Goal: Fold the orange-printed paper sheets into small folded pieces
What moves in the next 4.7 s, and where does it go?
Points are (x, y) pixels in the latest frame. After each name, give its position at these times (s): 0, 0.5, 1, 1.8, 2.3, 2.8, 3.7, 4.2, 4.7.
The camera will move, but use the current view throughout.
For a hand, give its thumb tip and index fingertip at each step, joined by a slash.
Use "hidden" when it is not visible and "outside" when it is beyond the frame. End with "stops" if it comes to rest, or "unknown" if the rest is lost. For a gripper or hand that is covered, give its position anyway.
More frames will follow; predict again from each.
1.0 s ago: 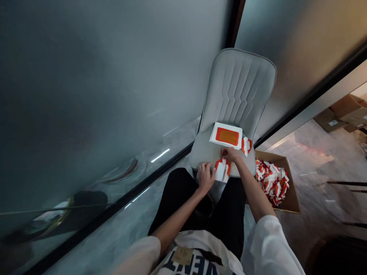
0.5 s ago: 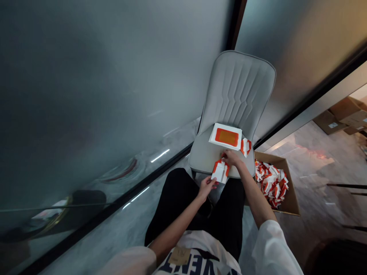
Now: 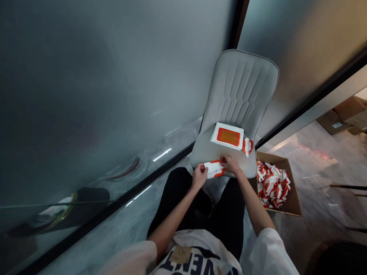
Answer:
folded orange-and-white paper piece: (214, 169) (216, 159) stops
left hand: (207, 168)/(206, 166) (215, 152)/(217, 150) (214, 165)/(215, 161) (217, 171)/(219, 163) (217, 170)/(219, 162) (218, 170)/(220, 160) (219, 169)/(218, 161) (219, 167)/(218, 158) (219, 167)/(219, 158)
right hand: (221, 163)/(222, 161) (221, 164)/(220, 156) (220, 169)/(218, 161) (221, 163)/(219, 159) (222, 160)/(222, 157) (221, 157)/(222, 157) (220, 156)/(219, 155) (219, 159)/(216, 158) (223, 159)/(220, 159)

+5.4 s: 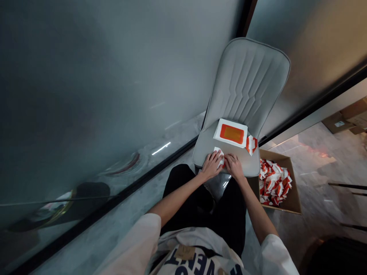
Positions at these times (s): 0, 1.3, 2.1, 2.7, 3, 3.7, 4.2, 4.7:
left hand: (222, 165)/(223, 156) (216, 162)/(216, 155) (213, 164)/(212, 161) (214, 162)/(212, 157) (213, 161)/(211, 153) (212, 161)/(212, 156) (214, 155)/(214, 155) (214, 150)/(216, 149)
right hand: (225, 161)/(223, 155) (221, 161)/(220, 154) (220, 166)/(221, 154) (220, 164)/(216, 161) stops

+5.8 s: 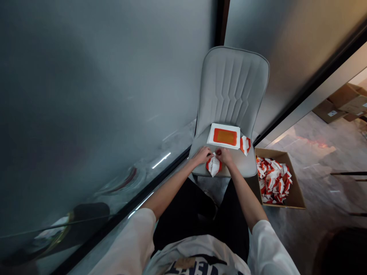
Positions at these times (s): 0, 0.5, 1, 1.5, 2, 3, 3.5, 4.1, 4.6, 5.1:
folded orange-and-white paper piece: (214, 165) (214, 167) (212, 166) (216, 172) (216, 183) (217, 199) (217, 202) (216, 200) (217, 206) (217, 197)
left hand: (213, 156)/(212, 157) (215, 154)/(213, 156) (203, 157)/(204, 157) (204, 169)/(207, 171) (209, 177)/(208, 176) (212, 197)/(213, 192) (214, 197)/(217, 194) (214, 197)/(217, 199) (216, 205)/(218, 204) (217, 199)/(220, 197)
right hand: (217, 156)/(216, 153) (216, 157)/(216, 155) (218, 159)/(218, 156) (228, 168)/(226, 166) (226, 183)/(225, 178) (229, 195)/(226, 194) (224, 199)/(221, 196) (224, 198)/(219, 199) (222, 207)/(220, 201) (220, 200)/(219, 195)

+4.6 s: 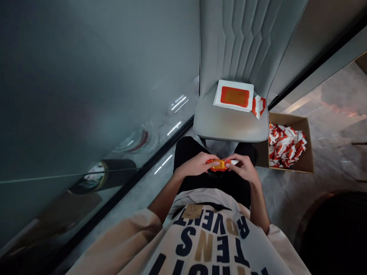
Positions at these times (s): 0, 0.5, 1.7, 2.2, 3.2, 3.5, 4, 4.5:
folded orange-and-white paper piece: (221, 165) (222, 158) (224, 157) (225, 157) (223, 159) (223, 164) (225, 161) (224, 157)
left hand: (220, 164)/(223, 164) (221, 159)/(224, 157) (223, 158)/(226, 157) (225, 158)/(226, 158) (220, 159)/(221, 157) (221, 163)/(223, 163) (225, 160)/(224, 162) (225, 158)/(222, 159)
right hand: (227, 166)/(224, 161) (224, 160)/(224, 156) (225, 158)/(224, 157) (226, 159)/(226, 158) (226, 157)/(225, 158) (223, 160)/(223, 163) (226, 159)/(226, 160) (227, 154)/(227, 157)

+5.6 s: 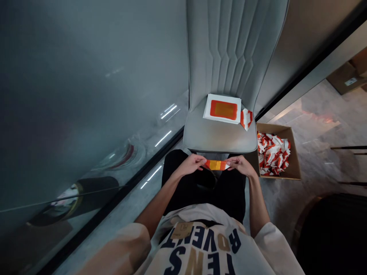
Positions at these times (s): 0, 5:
folded orange-and-white paper piece: (216, 165) (238, 122)
left hand: (209, 161)/(209, 164) (210, 104)/(207, 99)
right hand: (227, 163)/(223, 163) (248, 104)/(248, 104)

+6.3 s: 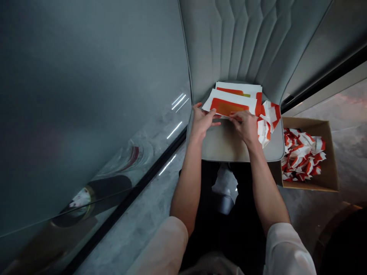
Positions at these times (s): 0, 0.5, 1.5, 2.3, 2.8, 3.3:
white paper sheet with orange and gold print: (230, 105) (232, 107) (218, 115) (233, 120) stops
left hand: (217, 106)/(204, 100) (215, 109)/(210, 105) (213, 108)/(208, 98) (228, 116)/(224, 111) (229, 118)/(228, 113) (229, 118)/(228, 115)
right hand: (231, 119)/(227, 119) (230, 120)/(232, 122) (272, 112)/(256, 108) (238, 120)/(250, 102) (237, 120)/(250, 102) (233, 123)/(255, 98)

